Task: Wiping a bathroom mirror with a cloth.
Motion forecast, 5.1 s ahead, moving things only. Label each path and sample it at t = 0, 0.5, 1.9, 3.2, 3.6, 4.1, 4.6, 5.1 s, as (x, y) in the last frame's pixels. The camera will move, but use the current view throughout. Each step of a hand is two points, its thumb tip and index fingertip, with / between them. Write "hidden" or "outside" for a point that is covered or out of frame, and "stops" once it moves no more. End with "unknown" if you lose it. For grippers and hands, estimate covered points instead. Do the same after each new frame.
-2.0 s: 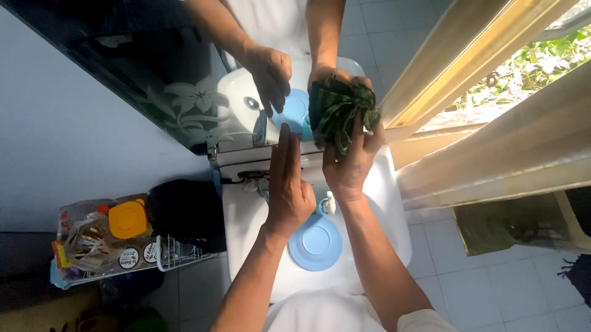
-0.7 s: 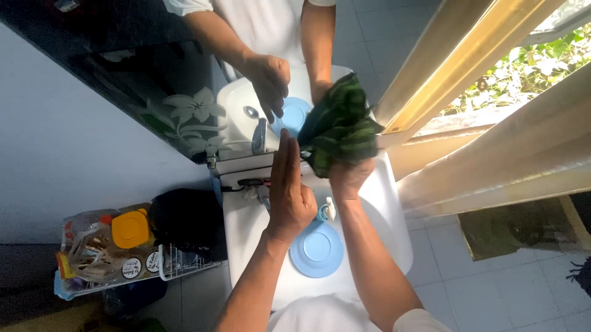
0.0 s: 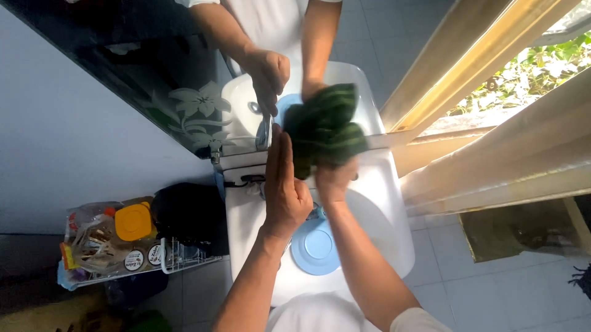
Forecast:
dark green striped cloth: (327, 140) (347, 144) (292, 141) (249, 147) (293, 135) (242, 141) (199, 150) (176, 150)
left hand: (289, 178)/(284, 133) (285, 175)/(278, 131) (271, 182)/(256, 143) (247, 186)/(231, 150) (244, 187)/(221, 151) (221, 195)/(188, 161) (207, 193)/(173, 166) (206, 193)/(169, 173)
right hand: (323, 147)/(330, 140) (353, 143)/(359, 134) (304, 141)/(306, 129) (261, 153)/(262, 130) (303, 136)/(313, 119) (249, 147)/(249, 126) (209, 152)/(201, 135) (194, 157)/(180, 135)

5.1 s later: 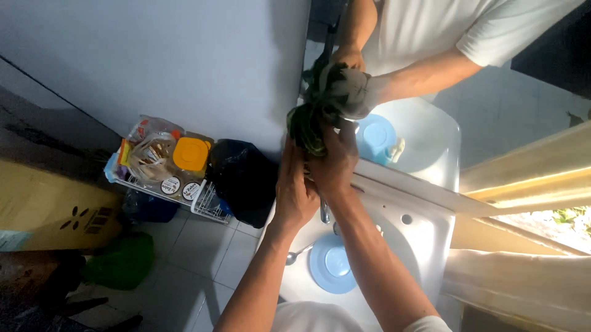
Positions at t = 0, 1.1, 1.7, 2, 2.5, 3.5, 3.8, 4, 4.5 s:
dark green striped cloth: (308, 125) (313, 138) (311, 138) (326, 137) (296, 115) (298, 105) (311, 115) (298, 117) (319, 115)
left hand: (306, 175)/(297, 143) (298, 178)/(288, 134) (293, 185)/(282, 137) (305, 175)/(296, 136) (301, 129)/(293, 118) (300, 116)/(294, 102) (325, 154)/(324, 146) (303, 153)/(300, 158) (275, 153)/(269, 128)
right hand: (317, 139)/(323, 115) (323, 158)/(323, 144) (319, 154)/(316, 141) (338, 145)/(345, 127) (322, 139)/(311, 129) (340, 153)/(335, 131) (314, 151)/(323, 118) (296, 150)/(304, 121) (321, 146)/(321, 134)

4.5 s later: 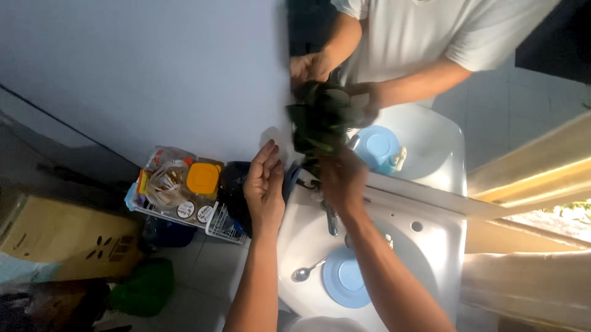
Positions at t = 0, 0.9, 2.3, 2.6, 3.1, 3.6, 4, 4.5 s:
dark green striped cloth: (316, 129) (291, 110) (317, 94) (287, 75) (331, 96) (330, 102) (325, 105) (315, 108)
left hand: (278, 168)/(271, 145) (302, 174)/(281, 136) (289, 156)/(268, 116) (291, 150)/(280, 114) (314, 148)/(310, 110) (301, 154)/(317, 104) (297, 153)/(319, 113) (287, 145)/(306, 109)
right hand: (321, 158)/(319, 147) (303, 134)/(305, 123) (333, 102)/(339, 89) (312, 97)/(313, 81) (360, 128)/(359, 99) (341, 127)/(360, 98) (324, 143)/(324, 100) (315, 138)/(337, 95)

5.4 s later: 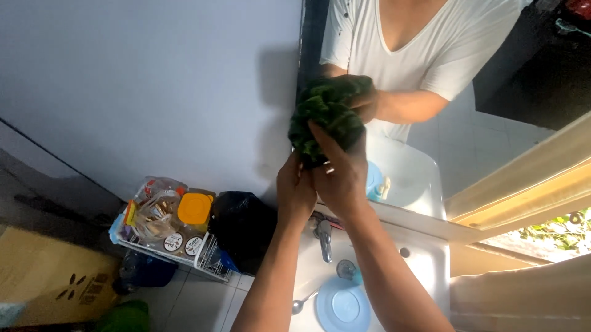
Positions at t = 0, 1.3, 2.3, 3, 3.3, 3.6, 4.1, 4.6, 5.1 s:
dark green striped cloth: (324, 125) (337, 117) (361, 115) (392, 106) (335, 87) (375, 89) (309, 70) (317, 47) (412, 66)
left hand: (307, 159)/(315, 141) (299, 162)/(308, 148) (305, 175)/(286, 126) (306, 167)/(286, 117) (314, 157)/(289, 106) (301, 159)/(279, 109) (296, 153)/(268, 98) (315, 160)/(284, 95) (320, 158)/(292, 96)
right hand: (322, 157)/(317, 120) (304, 136)/(340, 105) (354, 128)/(359, 115) (369, 111)/(382, 95) (331, 114)/(337, 85) (355, 105)/(365, 81) (296, 95)/(307, 63) (294, 80)/(319, 38) (381, 82)/(420, 53)

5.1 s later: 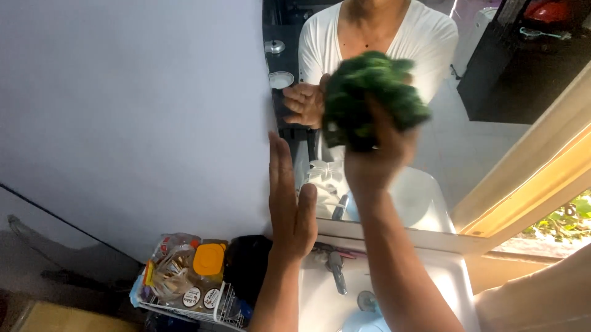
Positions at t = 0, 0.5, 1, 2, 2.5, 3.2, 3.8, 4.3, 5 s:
dark green striped cloth: (371, 103) (355, 108) (302, 103) (400, 129) (375, 142) (369, 148) (370, 152) (331, 151) (334, 161)
left hand: (307, 186)/(279, 139) (301, 189)/(273, 139) (307, 189)/(275, 139) (332, 192)/(304, 144) (317, 194)/(290, 150) (320, 191)/(294, 151) (317, 197)/(288, 158) (315, 205)/(286, 165) (308, 205)/(281, 170)
right hand: (351, 118)/(374, 94) (340, 126)/(352, 105) (294, 131)/(301, 98) (380, 136)/(399, 119) (363, 152)/(375, 136) (360, 158)/(371, 143) (360, 165)/(373, 149) (329, 170)/(334, 151) (331, 176)/(336, 160)

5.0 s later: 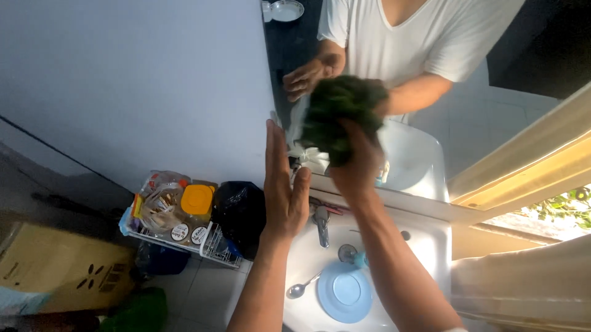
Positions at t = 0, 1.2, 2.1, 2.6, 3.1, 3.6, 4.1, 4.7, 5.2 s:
dark green striped cloth: (340, 120) (285, 129) (348, 126) (330, 104) (344, 91) (443, 83) (457, 70) (454, 81) (388, 77)
left hand: (303, 171)/(277, 126) (301, 178)/(274, 134) (323, 178)/(298, 132) (335, 169)/(305, 114) (360, 166)/(325, 111) (370, 165)/(339, 110) (378, 173)/(348, 113) (385, 167)/(354, 104) (383, 168)/(344, 101)
right hand: (335, 137)/(342, 119) (283, 150)/(287, 129) (345, 147)/(353, 129) (325, 127)/(336, 103) (330, 117)/(345, 90) (419, 99)/(457, 81) (437, 85)/(491, 60) (441, 104)/(487, 82) (384, 100)/(402, 77)

